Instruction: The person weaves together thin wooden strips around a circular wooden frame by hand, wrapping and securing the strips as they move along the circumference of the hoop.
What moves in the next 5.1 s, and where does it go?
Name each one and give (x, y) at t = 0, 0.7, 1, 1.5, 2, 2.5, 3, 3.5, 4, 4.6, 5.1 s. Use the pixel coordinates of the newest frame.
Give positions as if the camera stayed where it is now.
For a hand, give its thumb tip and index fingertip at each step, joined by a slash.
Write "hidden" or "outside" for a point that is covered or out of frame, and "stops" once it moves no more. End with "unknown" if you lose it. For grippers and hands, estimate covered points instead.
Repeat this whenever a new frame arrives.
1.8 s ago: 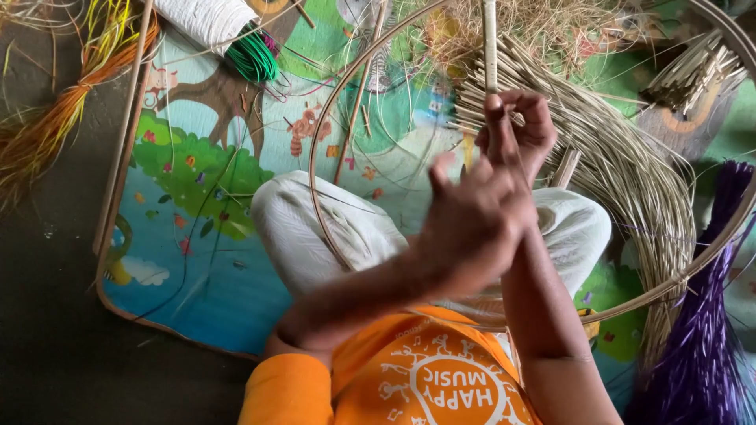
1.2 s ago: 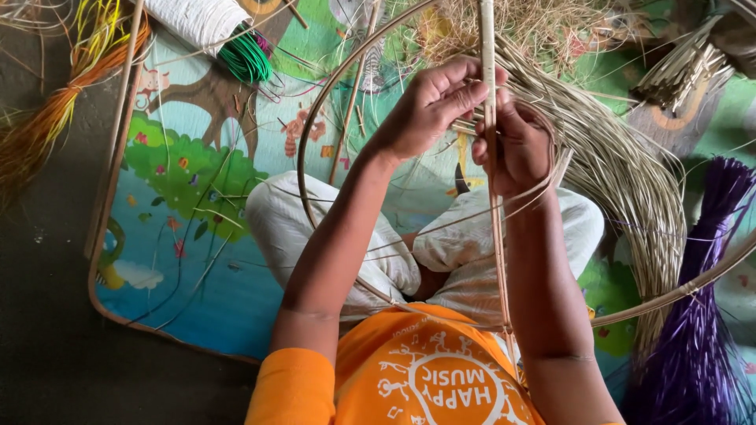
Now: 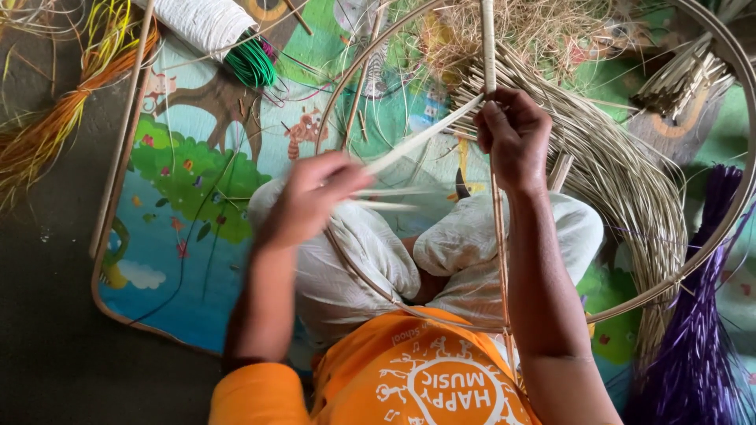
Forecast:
bunch of thin pale weaving strips: (384, 163) (396, 149) (448, 118) (466, 114) (430, 222) (470, 191) (431, 224) (396, 160) (231, 208) (416, 135) (461, 118)
left hand: (362, 171)/(365, 185) (84, 134)/(58, 111) (456, 84)/(433, 109) (463, 125)/(461, 132) (476, 100)/(476, 89) (492, 107)/(496, 98) (484, 108)/(466, 119) (382, 170)/(377, 187) (57, 269)/(61, 270) (384, 114)/(371, 104) (459, 123)/(453, 134)
right hand: (489, 104)/(483, 95) (482, 100)/(481, 108) (482, 102)/(475, 106) (475, 106)/(489, 94) (511, 96)/(499, 112) (493, 109)/(481, 114) (514, 119)/(524, 92) (481, 105)/(480, 95) (478, 104)/(477, 101) (474, 102)/(471, 113) (460, 115)/(479, 101)

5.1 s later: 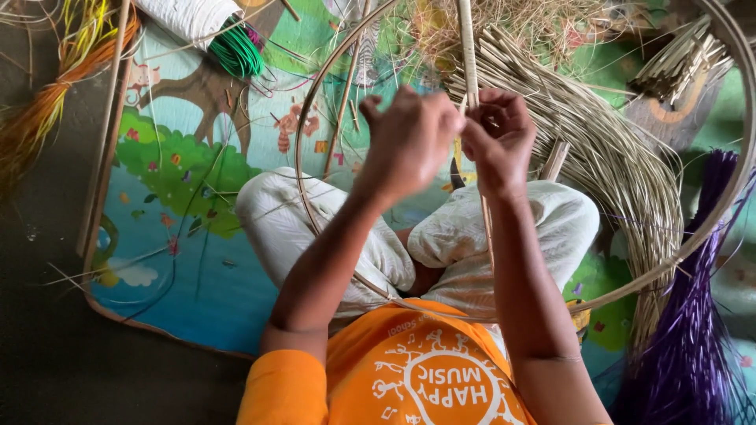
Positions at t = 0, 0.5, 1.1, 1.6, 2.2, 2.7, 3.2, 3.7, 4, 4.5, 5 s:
bunch of thin pale weaving strips: (458, 116) (491, 205) (505, 165) (458, 116) (241, 195) (369, 166) (449, 118) (445, 123) (469, 132) (469, 230) (482, 226)
left hand: (456, 121)/(450, 133) (460, 97)/(460, 86) (474, 108)/(479, 108) (463, 112)/(442, 123) (129, 252)/(125, 242) (89, 144)/(56, 141) (465, 94)/(447, 115) (463, 103)/(455, 115) (480, 170)/(474, 177) (467, 92)/(474, 89) (475, 113)/(482, 114)
right hand: (457, 112)/(477, 98) (497, 94)/(490, 111) (484, 117)/(469, 111) (457, 120)/(459, 95) (470, 104)/(469, 101) (472, 104)/(470, 119) (473, 104)/(468, 109) (469, 105)/(465, 104) (464, 105)/(484, 99) (495, 99)/(490, 119) (481, 117)/(463, 121)

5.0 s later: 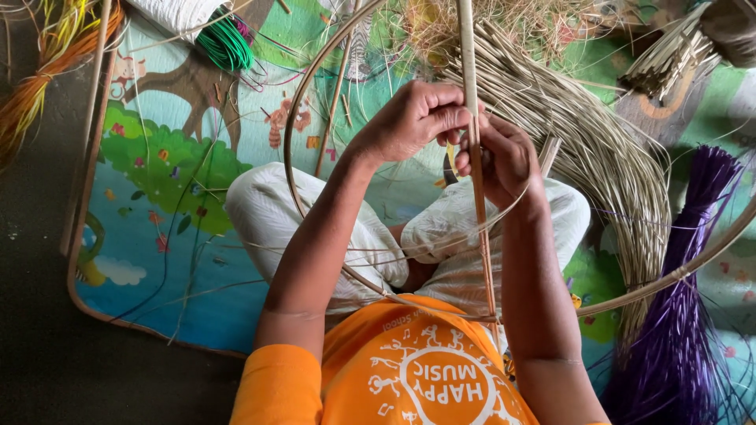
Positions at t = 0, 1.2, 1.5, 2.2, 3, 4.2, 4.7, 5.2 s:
round wooden hoop frame with crossbar: (475, 144) (475, 146) (479, 142) (468, 135) (470, 134) (473, 132) (492, 134) (468, 132)
bunch of thin pale weaving strips: (478, 230) (212, 201) (349, 148) (465, 128) (498, 189) (458, 110) (254, 187) (338, 165)
left hand: (472, 119)/(479, 119) (28, 265)/(16, 280) outside/(15, 175) (467, 162)/(465, 160) (470, 99)/(477, 101) (455, 124)/(447, 130) (133, 230)/(124, 224) (125, 125)/(128, 129)
right hand: (477, 122)/(459, 125) (466, 104)/(466, 100) (471, 100)/(470, 104) (453, 107)/(472, 95) (474, 105)/(465, 115) (465, 113)/(470, 97) (485, 108)/(488, 96) (462, 112)/(460, 109)

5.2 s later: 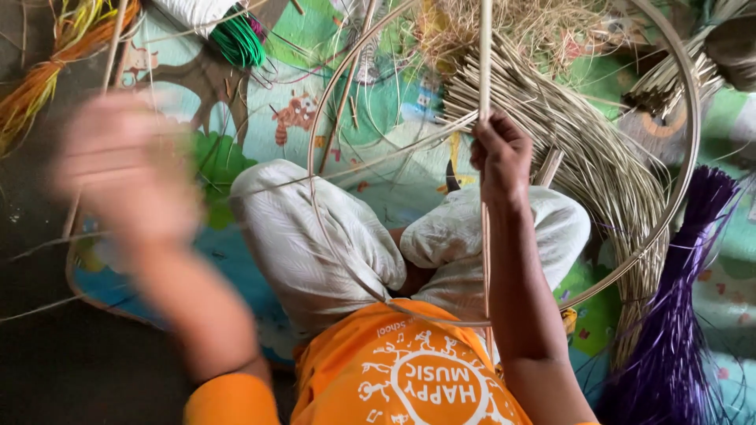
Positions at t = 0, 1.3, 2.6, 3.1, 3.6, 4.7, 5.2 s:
round wooden hoop frame with crossbar: (484, 144) (488, 146) (495, 150) (491, 152) (485, 148) (486, 147) (501, 153)
bunch of thin pale weaving strips: (354, 169) (511, 215) (266, 191) (430, 148) (469, 143) (474, 166) (339, 195)
left hand: (157, 119)/(159, 123) (475, 120)/(493, 112) (39, 247)/(47, 255) (431, 130)/(428, 115) (463, 148)/(460, 150) (461, 148)/(451, 153) (221, 242)/(225, 234)
right hand: (479, 124)/(478, 121) (503, 123)/(493, 133) (487, 145)/(500, 118) (483, 145)/(486, 129) (478, 142)/(492, 133) (492, 158)/(504, 131) (491, 157)/(512, 126)

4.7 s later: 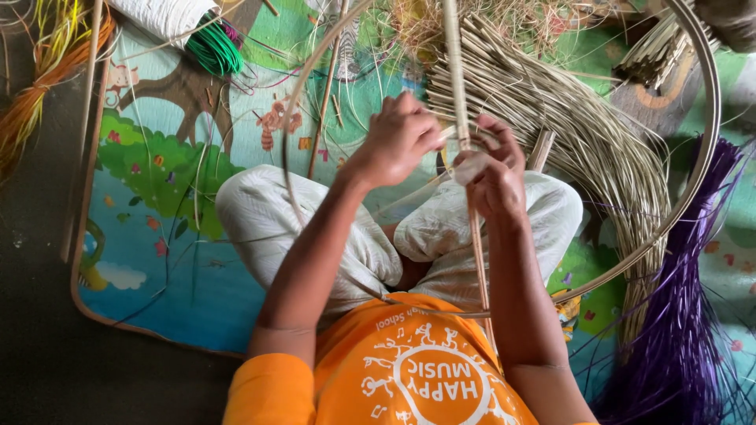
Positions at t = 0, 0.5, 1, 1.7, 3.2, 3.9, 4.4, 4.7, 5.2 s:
round wooden hoop frame with crossbar: (464, 139) (481, 144) (465, 143) stops
bunch of thin pale weaving strips: (455, 159) (317, 202) (246, 204) (443, 144) (380, 179) (315, 196) (444, 146) (476, 192) (475, 229)
left hand: (441, 142)/(431, 148) (203, 259)/(207, 250) unknown
right hand: (471, 151)/(482, 121) (470, 149)/(490, 116) (459, 144)/(462, 131) (454, 145)/(459, 131) (454, 149)/(480, 123) (449, 149)/(455, 136) (447, 148)/(452, 136) (465, 136)/(464, 141) (460, 137)/(453, 147)

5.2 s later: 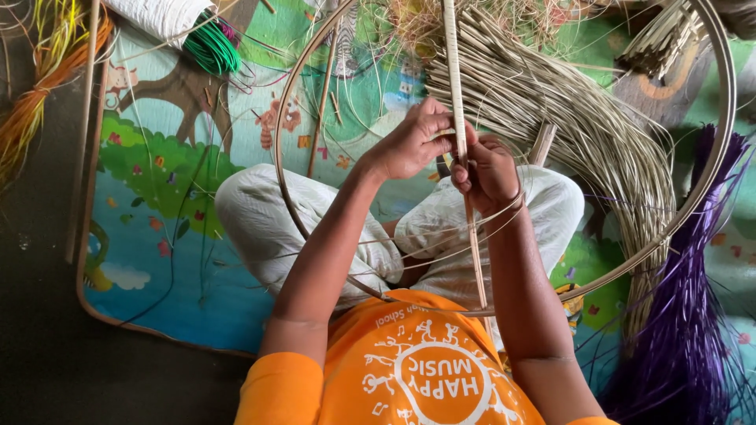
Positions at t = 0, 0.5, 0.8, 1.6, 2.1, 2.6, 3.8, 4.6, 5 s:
bunch of thin pale weaving strips: (478, 224) (424, 162) (329, 197) (389, 162) (465, 167) (474, 237) (274, 200) (451, 155) (471, 216)
left hand: (459, 142)/(472, 128) (395, 190)/(383, 198) (201, 265)/(208, 258) (388, 147)/(386, 133) (469, 204)/(462, 210) (460, 138)/(473, 134) (72, 245)/(44, 245) (448, 193)/(450, 192) (429, 146)/(440, 134)
right hand: (462, 133)/(455, 142) (454, 152)/(481, 119) (455, 154)/(467, 120) (450, 152)/(453, 132) (457, 136)/(472, 127) (478, 129)/(471, 144) (449, 150)/(457, 137) (448, 145)/(461, 136) (468, 137)/(463, 149)

